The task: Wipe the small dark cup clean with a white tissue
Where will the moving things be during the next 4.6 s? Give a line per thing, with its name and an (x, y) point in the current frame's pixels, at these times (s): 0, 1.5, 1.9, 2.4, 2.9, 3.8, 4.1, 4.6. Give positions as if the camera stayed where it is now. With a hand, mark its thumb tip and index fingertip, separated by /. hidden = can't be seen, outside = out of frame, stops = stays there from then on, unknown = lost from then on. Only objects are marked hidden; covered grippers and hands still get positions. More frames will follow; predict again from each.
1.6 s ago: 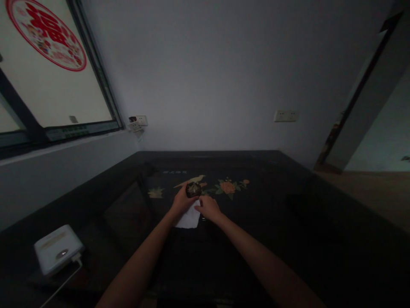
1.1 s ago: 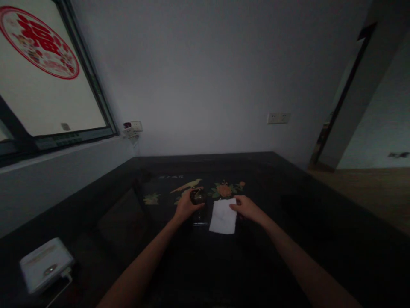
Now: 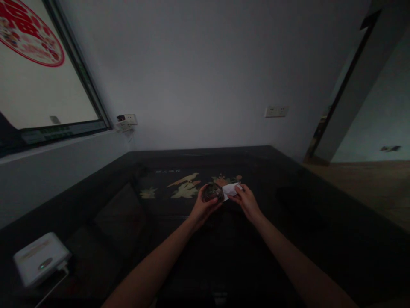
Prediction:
white tissue: (231, 190) (240, 188) (239, 189) (238, 189) (218, 199) (219, 207) (220, 203) (221, 198)
left hand: (217, 200)/(208, 186) (219, 202)/(210, 188) (212, 193)/(210, 187) (206, 189)/(208, 187) (208, 190)/(212, 187) (212, 193)/(213, 188) (211, 191)/(213, 189) (209, 189)/(216, 192)
right hand: (235, 185)/(235, 186) (238, 189)/(241, 184) (237, 188)/(240, 183) (237, 193)/(231, 187) (228, 208)/(213, 200) (225, 207)/(210, 198) (226, 206)/(211, 195) (224, 204)/(214, 195)

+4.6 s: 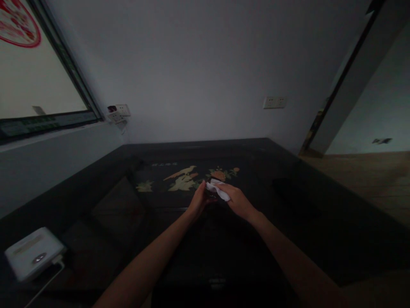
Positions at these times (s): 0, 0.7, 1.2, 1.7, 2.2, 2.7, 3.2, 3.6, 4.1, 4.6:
white tissue: (218, 190) (219, 191) (214, 194) (215, 197) (216, 192) (217, 198) stops
left hand: (206, 181)/(214, 184) (212, 186)/(210, 182) (206, 183)/(208, 179) (208, 184)/(205, 175) (208, 185)/(209, 180) (209, 184)/(209, 181) stops
right hand: (222, 195)/(211, 187) (222, 197)/(211, 188) (219, 201)/(207, 190) (219, 197)/(208, 190) (213, 199)/(206, 187) (221, 199)/(209, 193) (214, 199)/(209, 187) (222, 200)/(208, 194) (216, 202)/(206, 191) (221, 200)/(210, 194)

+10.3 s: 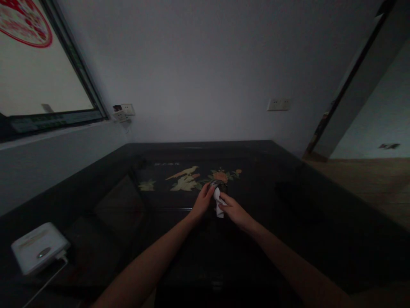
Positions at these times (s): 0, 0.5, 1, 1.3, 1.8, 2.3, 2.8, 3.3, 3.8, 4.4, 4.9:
right hand: (220, 206)/(209, 193) (225, 203)/(213, 196) (222, 205)/(209, 196) (220, 204)/(210, 194) (226, 203)/(213, 197) (219, 203)/(211, 193) (225, 203)/(212, 195) (219, 202)/(211, 194) (223, 205)/(212, 198) (221, 206)/(209, 199) (225, 210)/(213, 204)

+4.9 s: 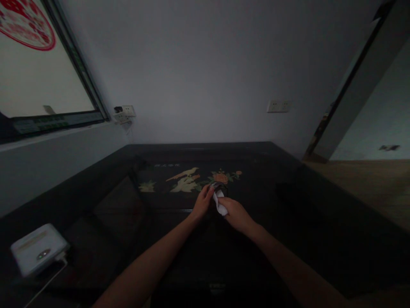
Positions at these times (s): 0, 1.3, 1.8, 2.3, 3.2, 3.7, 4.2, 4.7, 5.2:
right hand: (225, 211)/(213, 206) (225, 205)/(214, 200) (219, 204)/(211, 197) (227, 207)/(213, 202) (220, 200)/(214, 193) (229, 203)/(215, 193) (222, 207)/(209, 195) (226, 206)/(213, 201) (224, 207)/(213, 201)

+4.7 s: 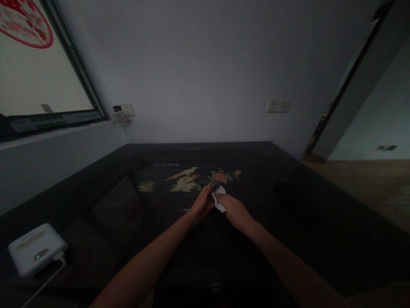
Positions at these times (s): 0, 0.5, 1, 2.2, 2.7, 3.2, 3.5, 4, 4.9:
right hand: (225, 206)/(212, 200) (223, 207)/(212, 200) (220, 205)/(212, 200) (219, 204)/(212, 202) (227, 204)/(213, 198) (220, 200)/(216, 196) (226, 205)/(214, 201) (223, 207)/(212, 202) (228, 205)/(214, 199)

